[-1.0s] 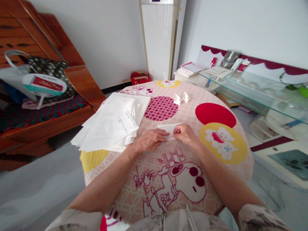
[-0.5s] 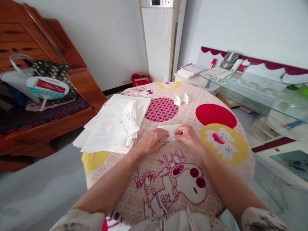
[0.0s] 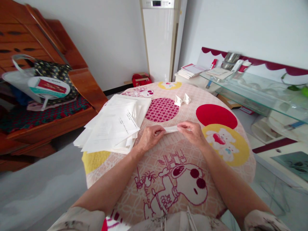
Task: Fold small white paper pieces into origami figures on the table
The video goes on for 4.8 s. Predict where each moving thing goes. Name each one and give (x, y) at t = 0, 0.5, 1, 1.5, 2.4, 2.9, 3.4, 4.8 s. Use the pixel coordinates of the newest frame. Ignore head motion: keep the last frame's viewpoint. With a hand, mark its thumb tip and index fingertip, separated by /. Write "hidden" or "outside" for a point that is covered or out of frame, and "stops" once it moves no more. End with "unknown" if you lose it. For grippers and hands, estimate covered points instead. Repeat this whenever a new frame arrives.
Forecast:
small white paper piece: (171, 130) (171, 135) (172, 137) (172, 136) (167, 125) (173, 134) stops
left hand: (163, 132)/(165, 134) (166, 131)/(167, 131) (165, 133)/(167, 135) (163, 131)/(165, 134) (161, 125)/(158, 129) (167, 140)/(169, 141) unknown
right hand: (178, 128)/(178, 128) (175, 131)/(174, 135) (178, 133)/(177, 134) (176, 131)/(176, 134) (179, 128)/(180, 126) (181, 134)/(177, 138) (181, 142)/(185, 147) (179, 135)/(177, 135)

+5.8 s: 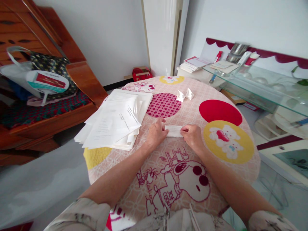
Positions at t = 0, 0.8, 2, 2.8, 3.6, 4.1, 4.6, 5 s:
left hand: (165, 130)/(165, 122) (172, 134)/(177, 134) (172, 135)/(177, 133) (170, 136)/(177, 133) (169, 138)/(174, 134) (173, 135)/(173, 136) (168, 131)/(169, 134) (168, 126)/(165, 130)
right hand: (182, 131)/(179, 133) (182, 131)/(179, 132) (183, 137)/(183, 139) (178, 135)/(178, 134) (180, 132)/(178, 133) (178, 135)/(175, 136) (182, 130)/(180, 134) (183, 126)/(181, 129)

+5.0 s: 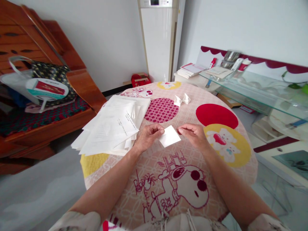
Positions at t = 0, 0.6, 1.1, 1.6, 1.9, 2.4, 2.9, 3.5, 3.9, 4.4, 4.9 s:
small white paper piece: (169, 136) (170, 143) (169, 133) (168, 142) (171, 139) (174, 140) (173, 137) stops
left hand: (165, 131)/(162, 134) (169, 134)/(165, 139) (166, 130)/(166, 134) (166, 134)/(163, 138) (160, 139)/(170, 132) (164, 147)/(172, 148) (167, 146)/(169, 146) (168, 139)/(166, 140) (168, 139)/(166, 141) (169, 140)/(166, 141) (165, 136)/(165, 138)
right hand: (180, 130)/(178, 133) (176, 136)/(171, 133) (175, 133)/(177, 137) (176, 137)/(174, 132) (180, 137)/(177, 125) (180, 140)/(177, 133) (177, 147)/(174, 149) (180, 149)/(178, 152) (177, 148)/(178, 151) (173, 145)/(179, 149) (173, 146)/(178, 149)

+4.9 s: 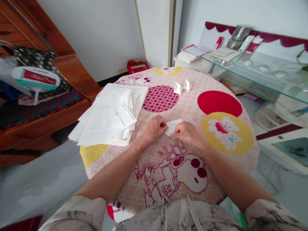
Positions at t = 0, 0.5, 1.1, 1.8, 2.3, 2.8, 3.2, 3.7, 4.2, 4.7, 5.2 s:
left hand: (164, 126)/(164, 128) (164, 127)/(164, 128) (167, 127)/(169, 130) (169, 130)/(171, 133) (168, 129)/(170, 132) (167, 131)/(171, 131) (157, 129)/(168, 128) (167, 134)/(171, 134) (168, 135)/(172, 136) (170, 141)/(174, 143) (168, 142)/(173, 145)
right hand: (172, 135)/(177, 138) (172, 135)/(178, 139) (173, 135)/(177, 139) (173, 138)/(173, 142) (179, 139)/(179, 145) (176, 138)/(172, 143) (176, 138)/(171, 143) (176, 139)/(172, 142) (183, 135)/(180, 139) (181, 130)/(180, 134) (175, 127)/(175, 132)

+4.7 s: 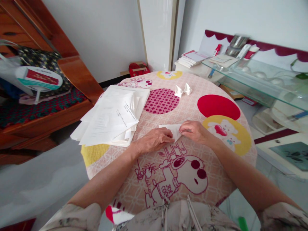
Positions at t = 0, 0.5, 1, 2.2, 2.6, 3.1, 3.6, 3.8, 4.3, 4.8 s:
left hand: (170, 142)/(174, 145) (169, 143)/(174, 146) (169, 143)/(176, 144) (170, 149)/(177, 147) (170, 149)/(175, 146) (171, 149)/(176, 146) (170, 149)/(175, 145) (171, 148)/(177, 142) (171, 148)/(175, 146) (174, 145)/(175, 145)
right hand: (181, 132)/(181, 136) (176, 129)/(176, 134) (175, 129)/(176, 133) (175, 128)/(176, 132) (180, 129)/(180, 131) (179, 134)/(178, 130) (187, 123)/(184, 124) (178, 130)/(178, 130) (179, 128)/(177, 125) (188, 124)/(182, 124)

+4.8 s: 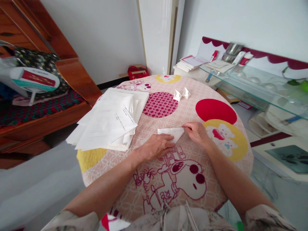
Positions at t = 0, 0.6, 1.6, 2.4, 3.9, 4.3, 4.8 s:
left hand: (172, 149)/(173, 148) (173, 148)/(174, 149) (166, 134)/(168, 128) (165, 133)/(169, 127) (166, 133)/(167, 131) (167, 132)/(169, 134) (167, 136)/(167, 139)
right hand: (187, 128)/(181, 128) (183, 128)/(183, 131) (180, 131)/(185, 134) (178, 132)/(175, 125) (177, 132)/(177, 134) (176, 132)/(177, 139) (176, 135)/(176, 140)

